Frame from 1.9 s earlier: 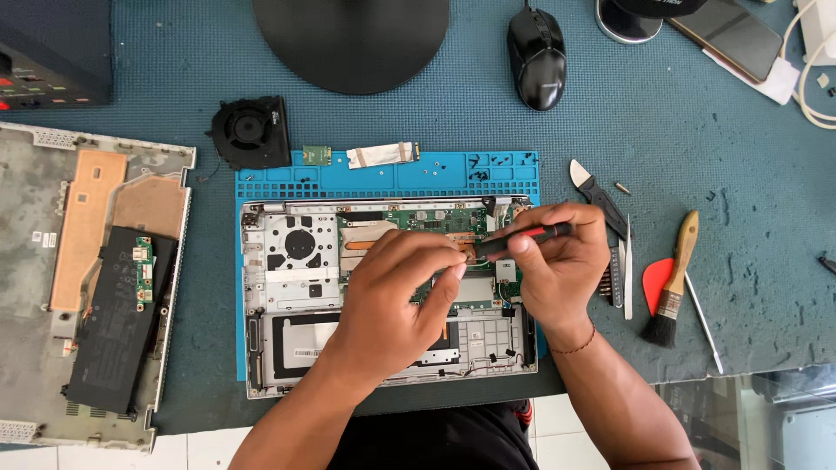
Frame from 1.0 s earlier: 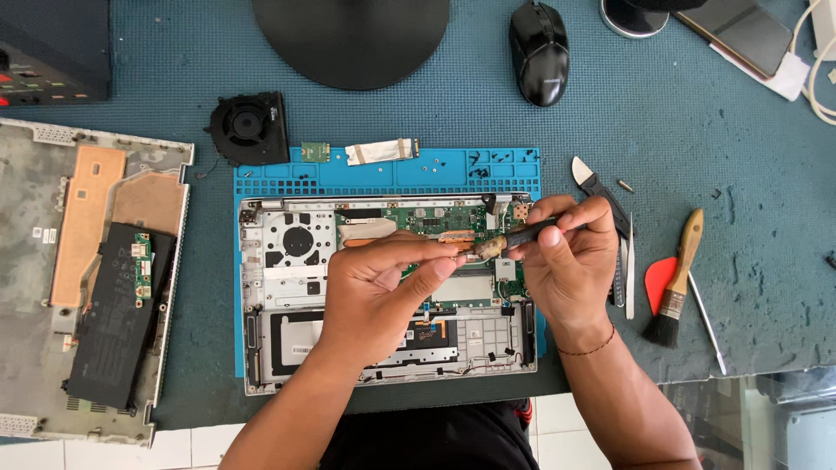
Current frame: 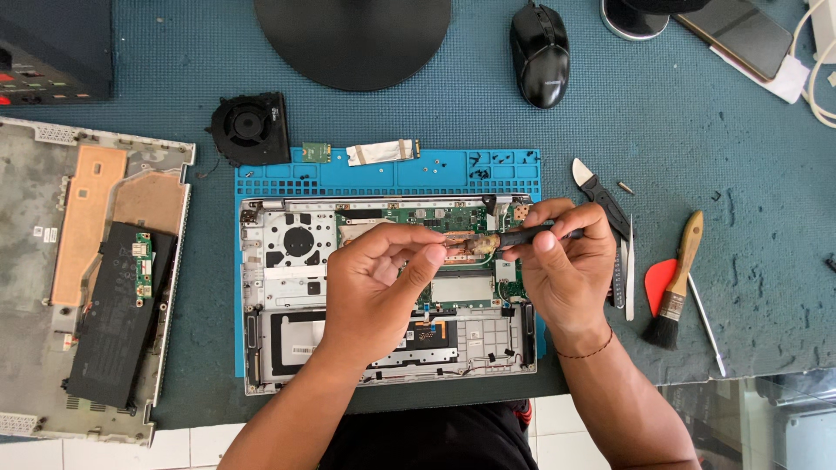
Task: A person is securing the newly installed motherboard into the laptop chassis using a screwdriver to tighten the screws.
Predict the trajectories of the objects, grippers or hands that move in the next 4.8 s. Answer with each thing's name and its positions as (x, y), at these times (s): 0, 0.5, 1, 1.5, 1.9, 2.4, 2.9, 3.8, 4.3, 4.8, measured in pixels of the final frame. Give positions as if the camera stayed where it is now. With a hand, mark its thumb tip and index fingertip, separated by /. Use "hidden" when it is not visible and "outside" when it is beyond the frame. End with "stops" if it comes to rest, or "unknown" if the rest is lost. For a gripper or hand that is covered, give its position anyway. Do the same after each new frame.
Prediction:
black and red screwdriver: (522, 238) (523, 236) (524, 240) (491, 231) (464, 239) (448, 246) (412, 256) (428, 255) stops
small dark screwdriver bit: (453, 244) (452, 243) (444, 242) (421, 242) hidden hidden hidden hidden hidden hidden
left hand: (438, 250)/(438, 235) (440, 250)/(442, 237) (432, 249)/(437, 239) (406, 254)/(409, 227) (406, 268)/(412, 251) (409, 274)/(410, 264) stops
right hand: (550, 234)/(563, 234) (552, 233)/(566, 232) (545, 249)/(565, 225) (477, 243)/(526, 206) (451, 248)/(476, 210) (440, 254)/(457, 215) (419, 275)/(399, 264) (433, 262)/(424, 242) stops

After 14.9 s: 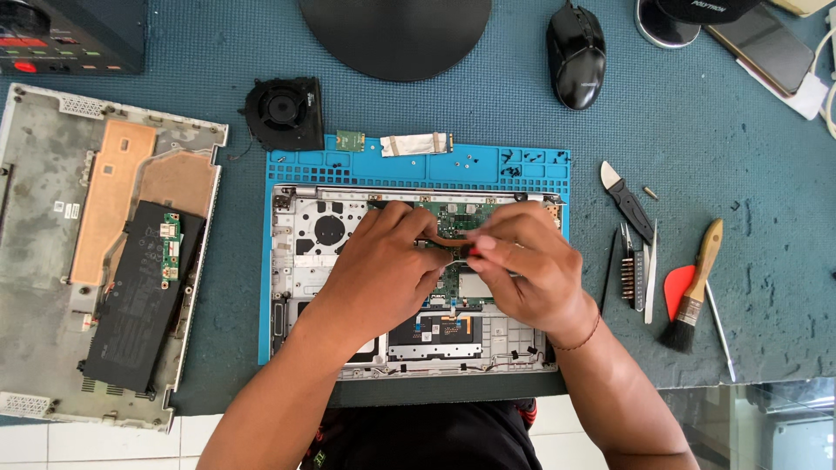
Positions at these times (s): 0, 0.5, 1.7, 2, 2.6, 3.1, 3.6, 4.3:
black and red screwdriver: (470, 251) (470, 249) (603, 206) (610, 200) (585, 202) (572, 207) (572, 217) (506, 236)
small dark screwdriver bit: hidden hidden (532, 252) (538, 241) (524, 235) (519, 245) (516, 251) hidden
left hand: (436, 268)/(435, 271) (436, 267)/(436, 270) (445, 266)/(450, 266) (443, 275)/(449, 263) (447, 275)/(452, 260) (451, 266)/(455, 229) (464, 255)/(456, 228) (446, 263)/(448, 238)
right hand: (470, 256)/(474, 240) (473, 251)/(474, 237) (620, 200)/(649, 167) (625, 189)/(658, 163) (598, 191)/(628, 165) (579, 200)/(606, 175) (577, 214)/(605, 189) (506, 239)/(518, 211)

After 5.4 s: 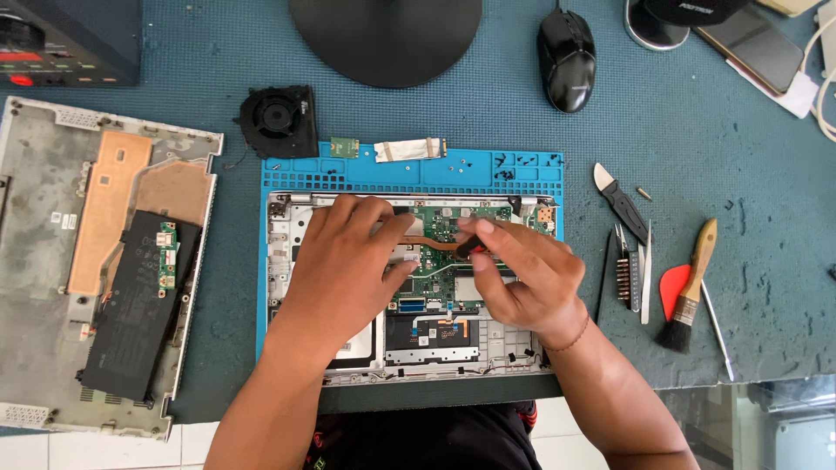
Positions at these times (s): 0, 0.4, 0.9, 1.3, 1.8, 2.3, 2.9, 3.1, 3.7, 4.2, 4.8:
black and red screwdriver: (473, 244) (473, 245) (472, 244) (471, 249) (466, 253) (487, 249) (585, 211) (581, 210) (540, 221) (506, 243) (577, 241)
small dark screwdriver bit: hidden hidden hidden hidden hidden hidden (512, 250) (504, 247) (471, 247) (448, 245) (496, 270)
left hand: (409, 263)/(408, 225) (406, 264)/(406, 224) (412, 268)/(411, 228) (411, 269)/(412, 229) (411, 270)/(412, 230) (402, 270)/(403, 223) (397, 269)/(398, 206) (406, 273)/(409, 223) (417, 270)/(426, 224) (456, 261)/(457, 230) (459, 270)/(465, 270)
right hand: (471, 252)/(473, 226) (466, 249)/(468, 221) (472, 247)/(480, 230) (469, 253)/(478, 234) (471, 258)/(467, 248) (484, 256)/(500, 231) (601, 208)/(648, 173) (593, 209)/(640, 174) (547, 217)/(596, 191) (526, 225)/(549, 232) (572, 242)/(557, 235)

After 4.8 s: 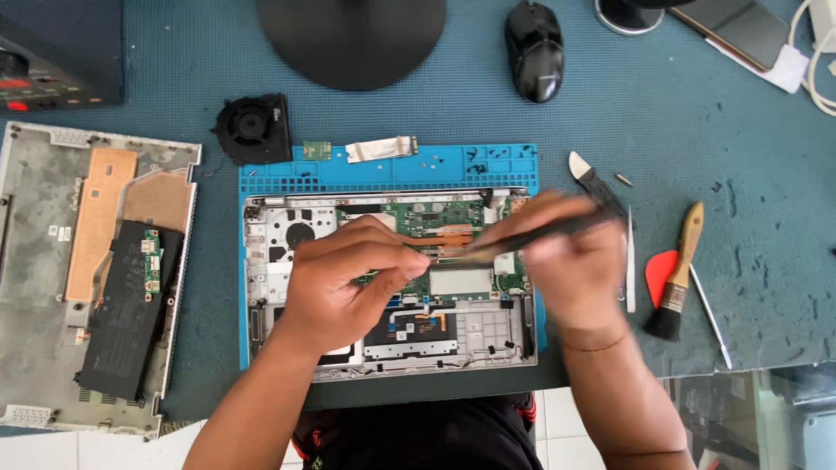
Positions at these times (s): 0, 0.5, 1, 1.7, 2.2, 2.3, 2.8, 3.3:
black and red screwdriver: (542, 234) (604, 257) (597, 258) (597, 270) (611, 272) (615, 270) (613, 283) (632, 303)
small dark screwdriver bit: (430, 261) hidden hidden (641, 260) stops
small silver screwdriver bit: (623, 179) (623, 179) (623, 179) (614, 231) (607, 267) (606, 275) (585, 294) (596, 320)
left hand: (420, 266)/(426, 265) (522, 261)/(526, 276) (545, 270)/(545, 252) (527, 181)/(526, 181) (584, 268)/(587, 255) (581, 275)/(577, 268) (557, 305)/(553, 296) (559, 327)/(567, 321)
right hand: (535, 235)/(525, 229) (617, 255)/(598, 243) (584, 259)/(589, 229) (602, 268)/(594, 244) (625, 272)/(610, 250) (627, 273)/(610, 252) (626, 288)/(615, 271) (639, 312)/(626, 290)

